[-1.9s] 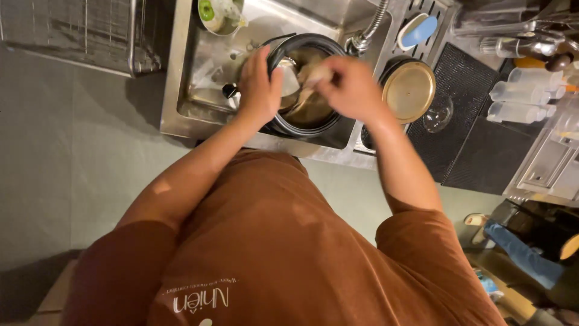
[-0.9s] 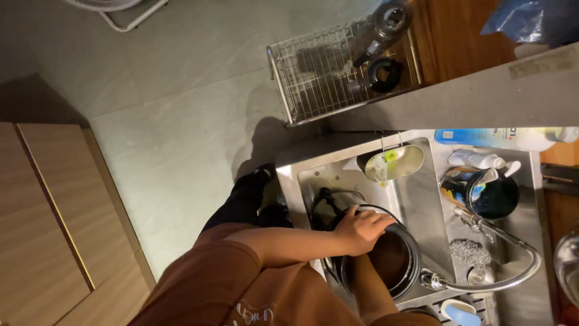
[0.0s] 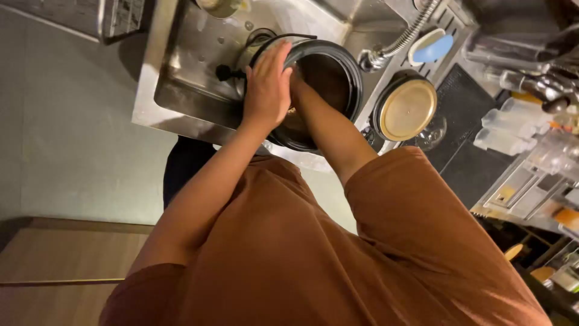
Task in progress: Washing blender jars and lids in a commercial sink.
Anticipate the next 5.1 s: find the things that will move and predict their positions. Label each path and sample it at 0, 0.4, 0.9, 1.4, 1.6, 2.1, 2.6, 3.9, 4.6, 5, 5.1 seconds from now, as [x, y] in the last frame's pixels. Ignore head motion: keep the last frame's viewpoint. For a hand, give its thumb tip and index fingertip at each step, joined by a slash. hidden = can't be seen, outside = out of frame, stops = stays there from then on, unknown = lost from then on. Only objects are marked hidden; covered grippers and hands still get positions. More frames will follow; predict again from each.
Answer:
steel drink urn with black rim and spigot: [306, 92] [309, 92] [314, 89] [315, 100] [312, 92] [316, 93] [318, 92] [344, 157] [328, 182] [302, 153] [279, 142]
beige scrubbing cloth: hidden hidden hidden [292, 83] [299, 86] [317, 94] hidden [359, 107] [330, 196] [292, 175] [277, 162]
left hand: [291, 72]/[288, 45] [299, 78]/[299, 49] [294, 64]/[297, 40] [293, 76]/[299, 51] [292, 69]/[299, 44] [294, 67]/[298, 44] [298, 68]/[303, 44] [336, 147]/[337, 118] [314, 165]/[316, 145] [296, 133]/[299, 117] [271, 120]/[275, 104]
right hand: [330, 83]/[333, 66] [295, 58]/[292, 43] [281, 100]/[276, 94] [277, 70]/[272, 64] [273, 85]/[267, 82] [289, 116]/[282, 109] [279, 101]/[276, 86] [357, 108]/[347, 101] [315, 181]/[316, 181] [297, 174]/[289, 167] [281, 163]/[274, 158]

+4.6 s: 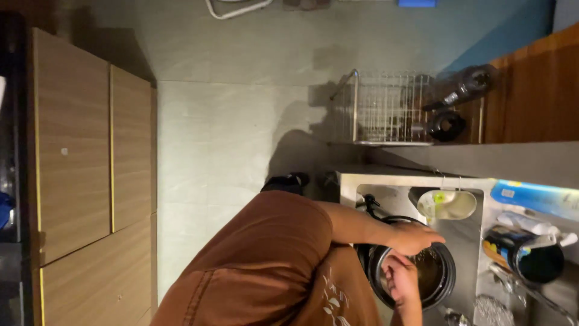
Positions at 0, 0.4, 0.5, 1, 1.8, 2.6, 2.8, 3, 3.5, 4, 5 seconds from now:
steel drink urn with black rim and spigot: [409, 267] [451, 233] [466, 212] [514, 190] [508, 203] [519, 202] [521, 206] [523, 207] [519, 207] [515, 206] [510, 205]
beige scrubbing cloth: [388, 274] [409, 233] [422, 217] [481, 195] [466, 174] [479, 163] [495, 188] [503, 185] [498, 180] [519, 185] [496, 182]
left hand: [425, 247]/[444, 240] [475, 222]/[490, 219] [488, 199]/[504, 196] [532, 170]/[556, 167] [517, 174]/[535, 170] [517, 169]/[537, 157] [517, 170]/[539, 159] [519, 172]/[541, 162] [517, 172]/[537, 161] [515, 177]/[538, 167] [509, 175]/[527, 166]
right hand: [394, 254]/[392, 254] [417, 238]/[415, 227] [427, 220]/[426, 212] [477, 219]/[486, 213] [480, 179]/[478, 175] [489, 172]/[499, 163] [505, 196]/[510, 191] [516, 193]/[518, 189] [511, 188]/[512, 188] [528, 196]/[544, 191] [499, 177]/[497, 170]

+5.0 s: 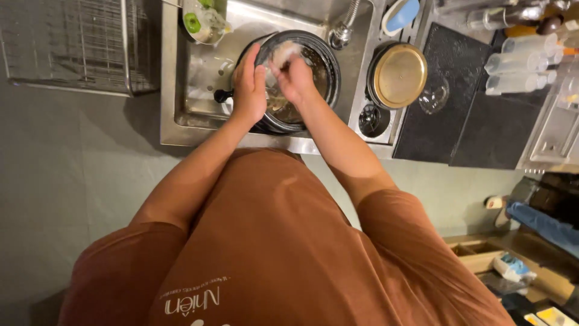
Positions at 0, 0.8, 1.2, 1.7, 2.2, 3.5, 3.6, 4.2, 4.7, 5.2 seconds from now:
steel drink urn with black rim and spigot: [289, 81] [295, 89] [301, 84] [304, 58] [297, 37] [271, 31] [272, 25] [274, 18] outside [279, 6]
beige scrubbing cloth: [284, 54] [295, 29] outside stops
flexible chrome faucet sprayer: [340, 35] [340, 35] [340, 35] [340, 35] outside outside [287, 4] [317, 13] [268, 12] outside
left hand: [259, 68]/[256, 46] [268, 72]/[264, 49] [271, 71]/[267, 49] [316, 39]/[314, 6] outside [254, 60]/[220, 34] [256, 55]/[221, 29] [260, 45]/[220, 15] [257, 36]/[217, 22] [265, 35]/[226, 16]
right hand: [272, 59]/[265, 59] [306, 24]/[300, 25] outside outside [352, 9]/[343, 13] outside [269, 1]/[271, 8] [302, 11]/[305, 17] outside/[250, 7] outside

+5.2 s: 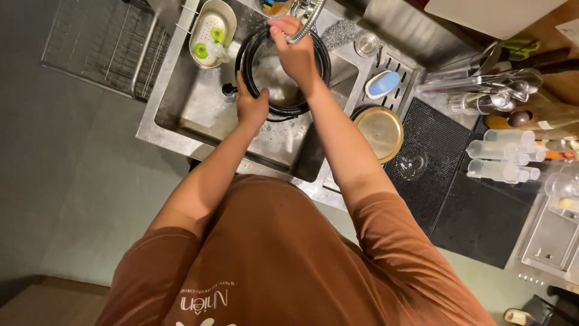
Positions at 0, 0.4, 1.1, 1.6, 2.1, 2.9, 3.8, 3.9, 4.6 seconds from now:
steel drink urn with black rim and spigot: [281, 71] [274, 66] [284, 81] [281, 69] [280, 74] [274, 95] [282, 107] [284, 109] [271, 75]
flexible chrome faucet sprayer: [282, 38] [313, 64] [281, 87] stops
left hand: [266, 90]/[236, 71] [259, 87]/[231, 66] [263, 95]/[237, 68] [267, 91]/[237, 71] [245, 92]/[232, 78] [204, 101]/[199, 102] [246, 119]/[246, 119] [245, 122]/[245, 122] [264, 93]/[261, 83]
right hand: [274, 29]/[272, 21] [301, 59]/[306, 61] [279, 90]/[273, 79] [286, 68]/[273, 66] [271, 122]/[273, 94] [259, 148]/[262, 130] [252, 145]/[261, 130] [256, 149]/[265, 134] [272, 115]/[266, 98]

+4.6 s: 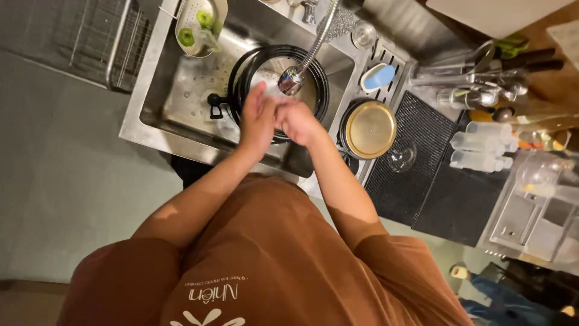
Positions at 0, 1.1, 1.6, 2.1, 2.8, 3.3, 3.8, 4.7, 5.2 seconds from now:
steel drink urn with black rim and spigot: [279, 93] [279, 93] [279, 93] [271, 75] [266, 77] [284, 92] [270, 102] [257, 82] [262, 72]
flexible chrome faucet sprayer: [290, 81] [290, 81] [285, 55] [280, 36] [297, 67] [317, 90] [301, 90] [367, 45] [367, 45]
left hand: [267, 97]/[263, 87] [260, 74]/[268, 71] [237, 87]/[232, 75] [239, 87]/[221, 74] [236, 90]/[218, 74] [215, 98]/[212, 93] [186, 97]/[201, 110] [238, 97]/[198, 75] [201, 84]/[196, 70]
right hand: [272, 119]/[265, 102] [311, 86]/[302, 78] [292, 54]/[291, 49] [263, 34]/[263, 29] [303, 66]/[294, 50] [332, 15]/[328, 30] [330, 70]/[304, 72] [280, 90]/[285, 82] [244, 71]/[243, 61]

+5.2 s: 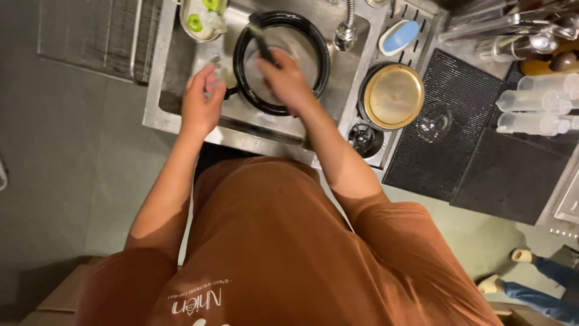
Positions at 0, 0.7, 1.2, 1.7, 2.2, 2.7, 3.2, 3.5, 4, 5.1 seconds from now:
steel drink urn with black rim and spigot: [280, 64] [287, 85] [247, 91] [238, 96] [233, 91] [213, 70] [303, 91] [318, 78] [316, 76] [292, 83]
left hand: [220, 85]/[214, 70] [208, 106]/[188, 99] [206, 97]/[191, 93] [205, 101]/[193, 94] [217, 94]/[203, 86] [278, 94]/[281, 89] [247, 97]/[225, 73] [244, 100]/[238, 76] [269, 66]/[269, 69] [265, 89]/[252, 52]
right hand: [260, 67]/[260, 56] [391, 93]/[378, 56] [368, 88]/[358, 70] [354, 90]/[343, 75] [353, 90]/[341, 80] [350, 103]/[341, 97] [442, 91]/[424, 73] [357, 73]/[345, 59] [306, 73]/[307, 66] [331, 14]/[336, 6]

